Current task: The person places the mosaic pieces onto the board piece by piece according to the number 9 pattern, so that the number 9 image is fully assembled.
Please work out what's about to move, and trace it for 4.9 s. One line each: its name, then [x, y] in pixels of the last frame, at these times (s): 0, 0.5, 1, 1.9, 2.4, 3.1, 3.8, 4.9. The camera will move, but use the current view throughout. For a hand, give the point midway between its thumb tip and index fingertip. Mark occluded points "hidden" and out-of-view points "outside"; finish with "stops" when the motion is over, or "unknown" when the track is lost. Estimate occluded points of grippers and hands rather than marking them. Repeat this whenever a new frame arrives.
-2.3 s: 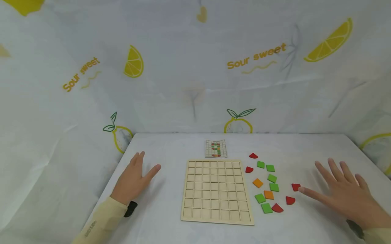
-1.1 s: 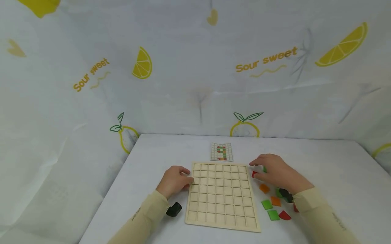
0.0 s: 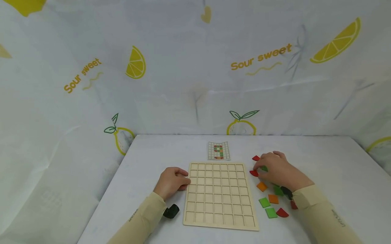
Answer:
red quarter-circle mosaic piece: [254, 174] [254, 173] [254, 173] [255, 174] [251, 169] [211, 170] [208, 173] [208, 174]
right hand: [261, 176] [259, 177] [258, 175] [261, 176] [256, 172] [218, 171] [214, 175] [214, 176]

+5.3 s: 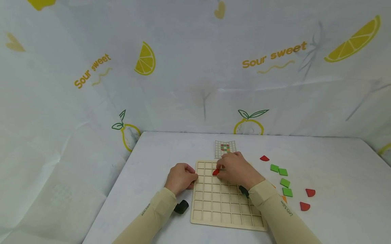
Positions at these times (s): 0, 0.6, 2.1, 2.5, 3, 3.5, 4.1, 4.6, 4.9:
green square mosaic piece: [283, 172] [283, 172] [283, 172] [284, 171] [283, 170] [273, 168] [236, 169] [225, 172] [224, 172]
right hand: [222, 176] [224, 174] [292, 174] [291, 173] [291, 172] [278, 171] [243, 170] [231, 174] [231, 174]

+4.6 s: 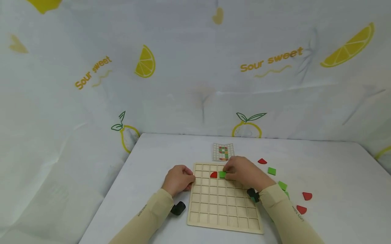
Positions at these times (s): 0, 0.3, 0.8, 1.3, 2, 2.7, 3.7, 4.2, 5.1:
red quarter-circle mosaic piece: [307, 196] [307, 196] [307, 196] [307, 196] [308, 196] [308, 196] [303, 194] [296, 189] [257, 174]
right hand: [229, 177] [229, 176] [229, 176] [228, 177] [257, 178] [316, 199] [309, 199] [303, 194] [263, 179]

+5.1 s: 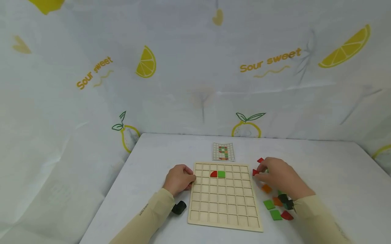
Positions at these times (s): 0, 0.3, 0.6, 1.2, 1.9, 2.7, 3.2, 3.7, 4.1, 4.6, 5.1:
red quarter-circle mosaic piece: [256, 173] [240, 172] [234, 172] [229, 174] stops
right hand: [262, 178] [246, 176] [239, 177] [235, 177] [235, 178] [234, 178] [251, 172] [278, 170] [279, 172] stops

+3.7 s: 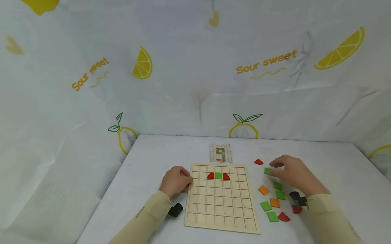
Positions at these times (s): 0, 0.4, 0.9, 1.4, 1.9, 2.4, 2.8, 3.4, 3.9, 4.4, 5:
green square mosaic piece: [268, 171] [268, 171] [269, 171] [268, 171] [268, 170] [266, 171] [261, 171] [249, 173] [225, 174] [213, 180] [211, 182]
right hand: [275, 171] [276, 173] [277, 173] [277, 174] [277, 174] [274, 174] [268, 174] [256, 176] [232, 178] [220, 183] [218, 184]

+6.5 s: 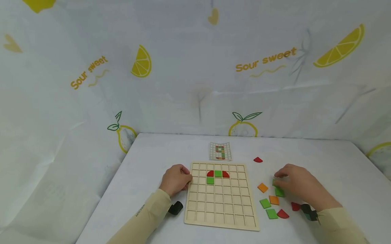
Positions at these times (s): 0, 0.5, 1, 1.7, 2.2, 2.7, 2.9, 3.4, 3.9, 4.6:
green square mosaic piece: [276, 182] [277, 182] [277, 182] [276, 180] [275, 180] [260, 176] [249, 175] [231, 178] [227, 180] [226, 180]
right hand: [280, 182] [282, 184] [285, 184] [284, 184] [282, 184] [267, 179] [256, 179] [238, 181] [234, 183] [234, 183]

